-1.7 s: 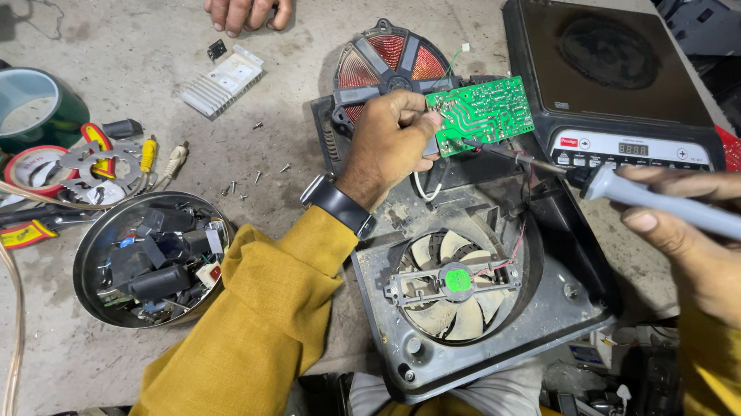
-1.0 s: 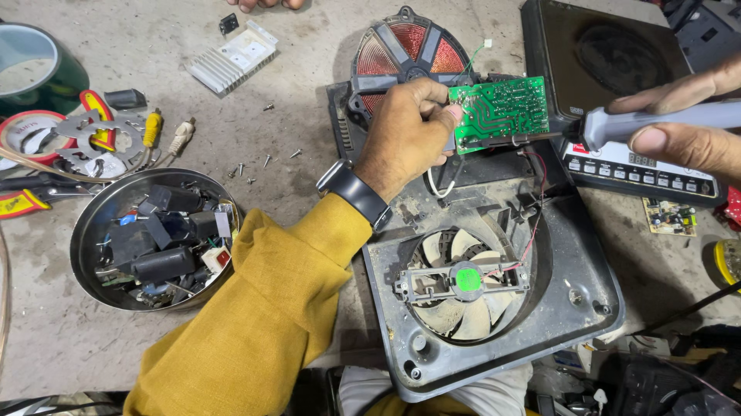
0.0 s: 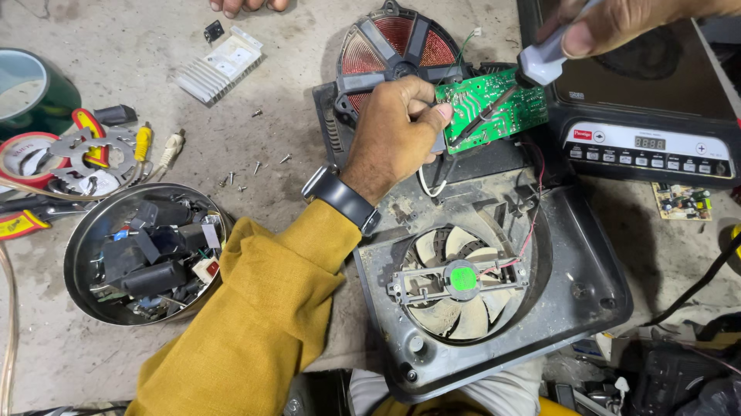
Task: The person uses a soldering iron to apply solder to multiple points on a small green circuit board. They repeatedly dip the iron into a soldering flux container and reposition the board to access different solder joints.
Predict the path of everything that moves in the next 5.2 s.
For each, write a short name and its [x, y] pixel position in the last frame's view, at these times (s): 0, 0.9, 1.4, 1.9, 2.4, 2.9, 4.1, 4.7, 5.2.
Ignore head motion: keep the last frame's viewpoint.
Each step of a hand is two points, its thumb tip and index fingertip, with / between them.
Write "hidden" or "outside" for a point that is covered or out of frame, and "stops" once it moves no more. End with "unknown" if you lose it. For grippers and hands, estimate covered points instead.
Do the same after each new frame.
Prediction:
grey-handled soldering iron: [540, 65] [582, 113] [568, 179] [559, 180] [621, 194] [598, 182] [626, 212] [613, 177] [620, 139]
green circuit board: [492, 109] [488, 111] [491, 111] [488, 107] [488, 105] [493, 107] [507, 117] [515, 121] [517, 122]
left hand: [449, 109]/[444, 106] [440, 117]/[438, 112] [437, 113]/[433, 114] [439, 108]/[434, 110] [435, 101]/[423, 80] [429, 133]/[440, 84] [459, 165]/[467, 81] [452, 166]/[472, 82] [451, 167]/[474, 84]
right hand: [562, 69]/[566, 59] [626, 108]/[633, 98] [594, 202]/[614, 195] [586, 199]/[605, 190] [652, 216]/[679, 223] [605, 201]/[638, 200] [654, 238]/[661, 226] [643, 185]/[632, 186] [669, 129]/[660, 144]

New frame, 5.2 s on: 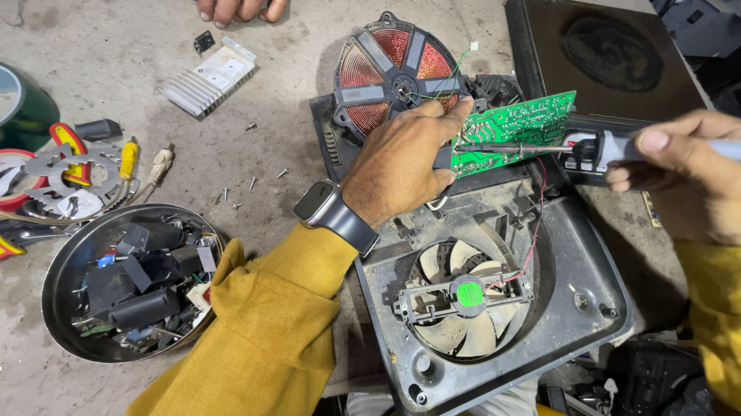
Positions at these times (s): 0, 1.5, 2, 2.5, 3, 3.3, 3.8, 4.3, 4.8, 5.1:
grey-handled soldering iron: [609, 150] [559, 208] [559, 195] [561, 177] [550, 94] [500, 68] [487, 78] [496, 75] [499, 83] [501, 81]
green circuit board: [511, 134] [501, 133] [499, 131] [496, 130] [492, 125] [490, 124] [475, 131] [477, 128] [481, 133] [487, 133]
left hand: [446, 178]/[468, 96] [434, 181]/[443, 102] [433, 178]/[445, 94] [431, 174]/[448, 91] [428, 162]/[437, 80] [434, 142]/[416, 68] [423, 155]/[422, 100] [420, 152]/[432, 122] [425, 153]/[434, 137] [433, 148]/[443, 123]
right hand: [656, 141]/[648, 155] [569, 232]/[582, 205] [577, 223]/[596, 205] [582, 205]/[603, 189] [508, 164]/[534, 111] [463, 183]/[491, 85] [453, 172]/[483, 92] [452, 171]/[495, 92] [453, 172]/[504, 103] [453, 172]/[508, 100]

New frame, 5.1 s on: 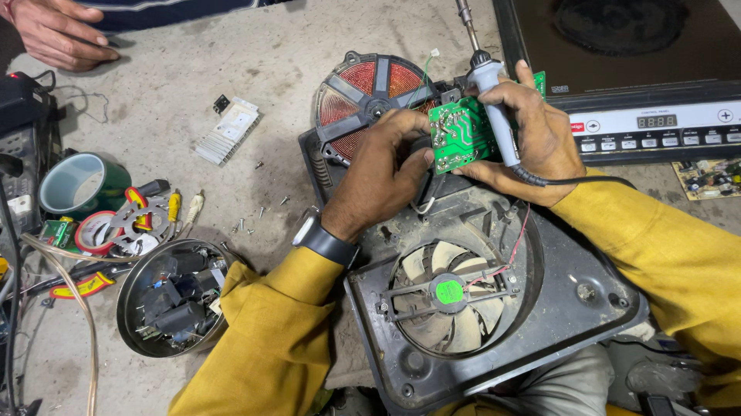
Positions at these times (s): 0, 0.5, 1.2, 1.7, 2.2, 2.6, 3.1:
grey-handled soldering iron: [486, 76] [473, 87] [478, 77] [474, 73] [580, 8] [472, 62] [469, 87]
left hand: [431, 153]/[436, 128] [428, 160]/[421, 114] [434, 154]/[425, 120] [416, 156]/[409, 126] [415, 140]/[408, 133] [438, 144]/[431, 132] [434, 160]/[428, 152]
right hand: [459, 171]/[493, 94] [453, 172]/[479, 105] [456, 168]/[482, 95] [458, 181]/[484, 87] [506, 145]/[586, 40] [458, 171]/[486, 69] [460, 182]/[481, 98]

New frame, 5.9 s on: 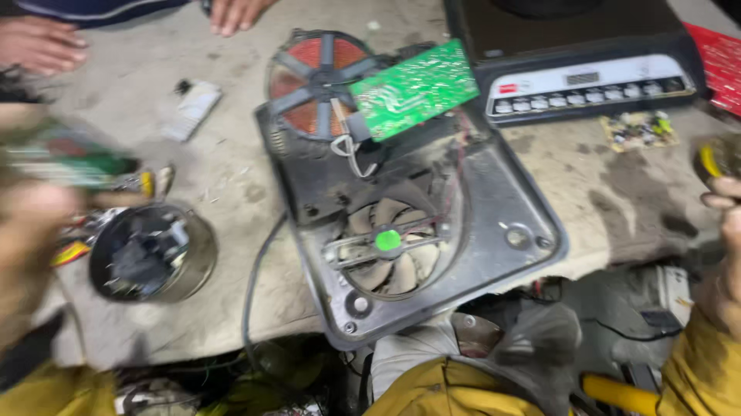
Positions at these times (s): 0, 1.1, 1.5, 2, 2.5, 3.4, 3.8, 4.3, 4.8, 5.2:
grey-handled soldering iron: hidden [552, 132] [556, 147] [587, 159] outside outside [727, 189] [738, 179] [673, 89] [629, 30]
small green solder wire box: [72, 159] [447, 195] [452, 204] hidden hidden hidden hidden hidden [322, 55] [343, 129]
round yellow flux tin: [720, 159] [720, 159] [720, 159] [720, 159] [720, 159] [653, 192] [630, 193] [629, 185] [712, 173] hidden
left hand: [155, 212]/[128, 154] [448, 223]/[432, 126] [448, 233]/[464, 167] [483, 230]/[475, 216] [542, 174]/[543, 165] [620, 165]/[621, 147] [612, 158]/[619, 137] [638, 147]/[616, 138] [383, 51]/[364, 56] [365, 117]/[352, 119]
right hand: [712, 227]/[721, 188] [470, 226]/[553, 157] [475, 216]/[558, 166] [516, 226]/[605, 178] [654, 182]/outside [588, 216]/[736, 204] [568, 219]/[701, 202] [579, 213]/[716, 192] [675, 164]/outside [646, 57]/[639, 60]

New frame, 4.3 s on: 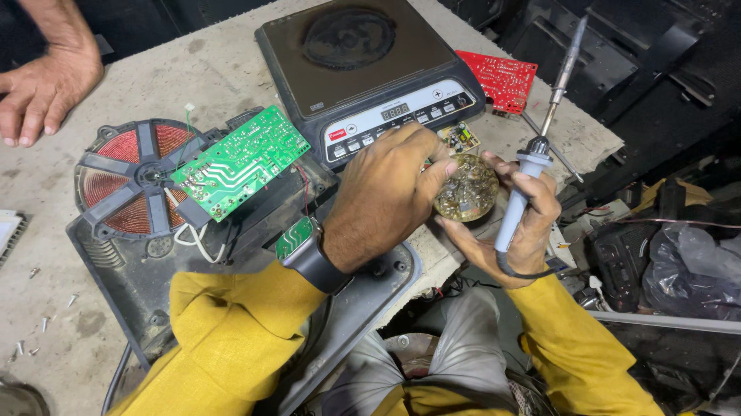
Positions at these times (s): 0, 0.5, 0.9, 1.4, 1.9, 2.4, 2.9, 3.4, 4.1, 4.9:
grey-handled soldering iron: [533, 163] [467, 105] [422, 65] [383, 127] [379, 126] [381, 126] [378, 130] [378, 132] [364, 105] [355, 114]
small green solder wire box: hidden [133, 148] [195, 211] [218, 203] [218, 201] [221, 199] [222, 195] [224, 194] [217, 194] [210, 198]
round yellow flux tin: [465, 188] [520, 162] stops
left hand: [447, 161]/[431, 157] [193, 134]/[180, 141] [212, 194]/[200, 199] [238, 191]/[228, 201] [239, 187]/[233, 198] [240, 185]/[235, 194] [243, 180]/[238, 191] [244, 178]/[242, 188] [238, 177]/[236, 189] [218, 190]/[211, 192]
right hand: [444, 221]/[520, 179] [503, 156]/[541, 124] [441, 84]/[440, 86] [405, 129]/[401, 122] [403, 135]/[398, 123] [405, 133]/[399, 123] [403, 138]/[396, 126] [402, 139]/[396, 127] [392, 105]/[374, 97] [377, 115]/[364, 105]

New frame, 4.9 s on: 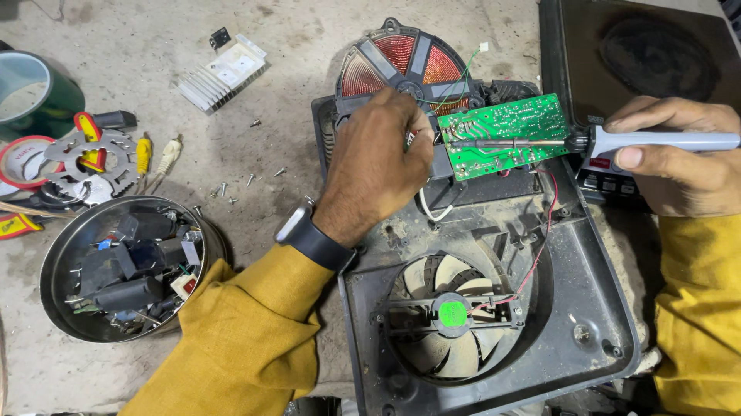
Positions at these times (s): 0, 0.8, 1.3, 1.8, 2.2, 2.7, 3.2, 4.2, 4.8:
grey-handled soldering iron: [600, 141] [590, 144] [587, 143] [586, 143] [584, 143] [592, 138] [583, 107] [601, 112] [662, 109]
small green solder wire box: [410, 139] hidden hidden hidden hidden [387, 114] [436, 173] hidden hidden
left hand: [423, 136]/[416, 134] [437, 145]/[423, 143] [437, 143]/[426, 139] [437, 136]/[425, 136] [438, 138]/[426, 136] [432, 105]/[427, 113] [476, 167]/[475, 172] [450, 176]/[436, 167] [438, 144]/[424, 148]
right hand: [626, 157]/[622, 139] [617, 160]/[615, 141] [611, 158]/[610, 140] [611, 157]/[608, 138] [609, 158]/[606, 138] [632, 144]/[627, 134] [562, 183]/[599, 125] [524, 186]/[614, 134] [712, 117]/[682, 127]

